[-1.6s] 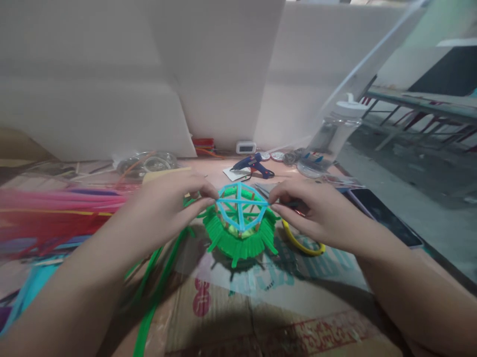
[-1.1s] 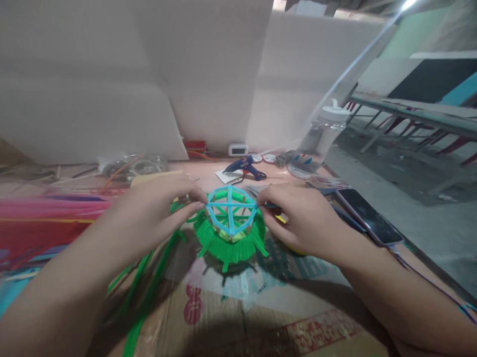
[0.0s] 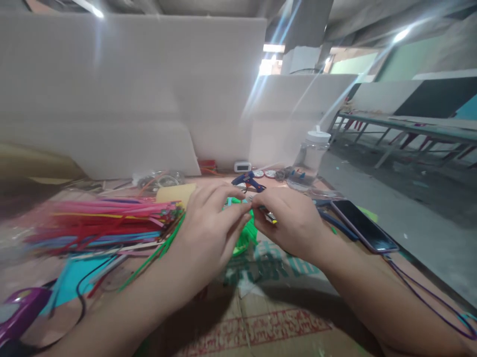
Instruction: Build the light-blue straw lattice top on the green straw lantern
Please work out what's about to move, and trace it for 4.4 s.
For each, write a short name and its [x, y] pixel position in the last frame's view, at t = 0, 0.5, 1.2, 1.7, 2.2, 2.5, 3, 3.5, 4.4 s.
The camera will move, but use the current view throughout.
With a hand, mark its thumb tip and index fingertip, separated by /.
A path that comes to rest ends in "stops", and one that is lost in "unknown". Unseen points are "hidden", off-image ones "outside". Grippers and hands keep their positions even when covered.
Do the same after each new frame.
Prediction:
light-blue straw: [247, 202] [233, 196] [214, 188] [226, 197] [199, 180] [208, 189] [233, 219] [235, 220] [201, 172]
yellow-handled scissors: [271, 218] [271, 218] [271, 218] [279, 224] [308, 227] [269, 274] [263, 302] [266, 320] [278, 231]
left hand: [245, 215]/[254, 208] [261, 226]/[263, 224] [198, 205]/[202, 208] [213, 207]/[212, 213] [191, 201]/[200, 200] [201, 203]/[206, 206] [232, 228]/[232, 230] [234, 227]/[235, 228] [194, 187]/[193, 188]
right hand: [256, 208]/[253, 212] [262, 223]/[253, 222] [298, 204]/[294, 199] [287, 230]/[279, 215] [290, 234]/[283, 206] [270, 285]/[255, 248] [268, 293]/[246, 254] [266, 291]/[251, 249] [278, 228]/[276, 214]

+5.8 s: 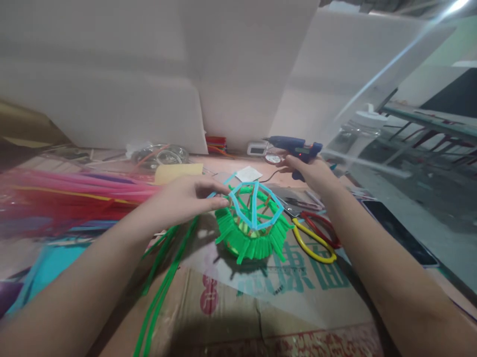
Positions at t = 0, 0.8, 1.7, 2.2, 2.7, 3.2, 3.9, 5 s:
light-blue straw: [222, 184] hidden hidden hidden hidden hidden hidden [201, 199]
dark blue hot glue gun: [297, 149] [302, 162] [309, 172] [308, 172] hidden hidden [300, 177] [342, 191]
left hand: [230, 201]/[230, 198] [237, 210]/[236, 212] [233, 207]/[231, 213] [234, 208]/[232, 213] [235, 209]/[233, 215] [234, 208]/[232, 215] [234, 209]/[232, 215] [220, 209]/[216, 212]
right hand: [283, 157]/[278, 156] [282, 180]/[277, 174] [289, 194]/[284, 185] [289, 195]/[284, 185] unknown

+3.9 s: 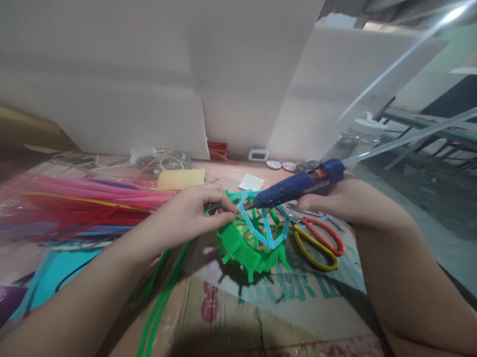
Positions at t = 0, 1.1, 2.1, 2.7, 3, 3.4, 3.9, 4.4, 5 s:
green straw lantern: [253, 234] [244, 233] [246, 233] [246, 233] [245, 233] [246, 231] stops
light-blue straw: hidden [203, 205] [204, 208] [204, 208] [204, 208] [205, 208] [200, 162] [219, 169] [256, 205]
dark blue hot glue gun: [300, 185] [341, 199] [340, 198] [338, 198] [339, 198] [342, 180] [299, 174] [283, 175] [268, 176]
left hand: [236, 215]/[234, 221] [222, 215]/[218, 218] [225, 219]/[218, 222] [224, 219]/[218, 222] [225, 219]/[218, 223] [226, 219]/[221, 219] [198, 186]/[198, 180] [207, 189]/[207, 179] [229, 211]/[233, 209]
right hand: [286, 206]/[283, 196] [330, 216]/[323, 211] [325, 216]/[317, 205] [323, 214]/[320, 206] [323, 212]/[320, 206] [326, 194]/[324, 203] [290, 182]/[291, 180] unknown

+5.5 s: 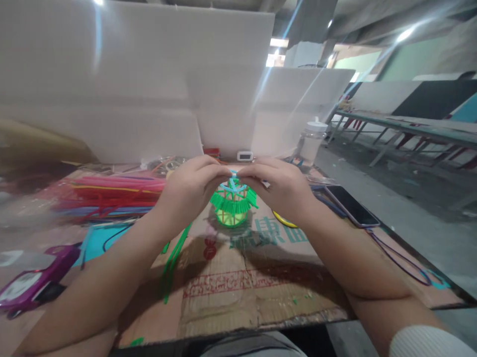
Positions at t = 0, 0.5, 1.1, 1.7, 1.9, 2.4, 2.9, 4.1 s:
left hand: [229, 176]/[231, 175] [218, 171]/[218, 174] [209, 177]/[213, 168] [210, 179]/[214, 174] [210, 181]/[213, 175] [208, 176]/[217, 178] [210, 177]/[216, 181] [235, 167]/[235, 172]
right hand: [242, 176]/[237, 176] [248, 169]/[243, 172] [251, 168]/[248, 172] [244, 169]/[240, 173] [244, 170]/[241, 174] [245, 171]/[239, 175] [248, 172]/[240, 175] [252, 179]/[249, 178]

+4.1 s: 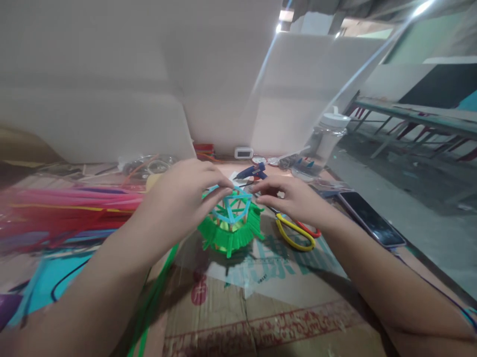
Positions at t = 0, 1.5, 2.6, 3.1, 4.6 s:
green straw lantern: [230, 224] [234, 229] [224, 221] [222, 225] [220, 225]
light-blue straw: [238, 195] [246, 200] [217, 195] [208, 196] [207, 197]
left hand: [231, 188]/[230, 191] [243, 196]/[245, 200] [202, 209]/[207, 193] [208, 206]/[210, 194] [208, 196]/[206, 192]
right hand: [255, 198]/[250, 195] [247, 206]/[249, 211] [236, 193]/[224, 195] [220, 195]/[208, 198] [216, 197]/[207, 205]

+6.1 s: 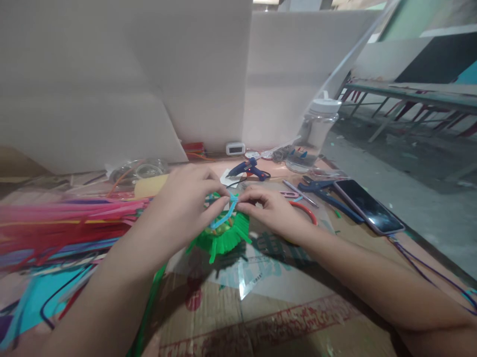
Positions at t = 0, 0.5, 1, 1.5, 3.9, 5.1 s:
green straw lantern: [221, 229] [220, 230] [220, 229] [220, 228] [226, 224] [230, 226]
dark blue hot glue gun: [246, 169] [246, 169] [246, 169] [246, 169] [266, 144] [272, 181]
left hand: [230, 196]/[227, 201] [229, 197]/[228, 201] [223, 197]/[232, 199] [220, 194]/[233, 199] unknown
right hand: [235, 206]/[232, 208] [235, 206]/[232, 208] [235, 206]/[231, 208] [235, 206]/[232, 208] [260, 155]/[257, 155] [257, 206]/[266, 195]

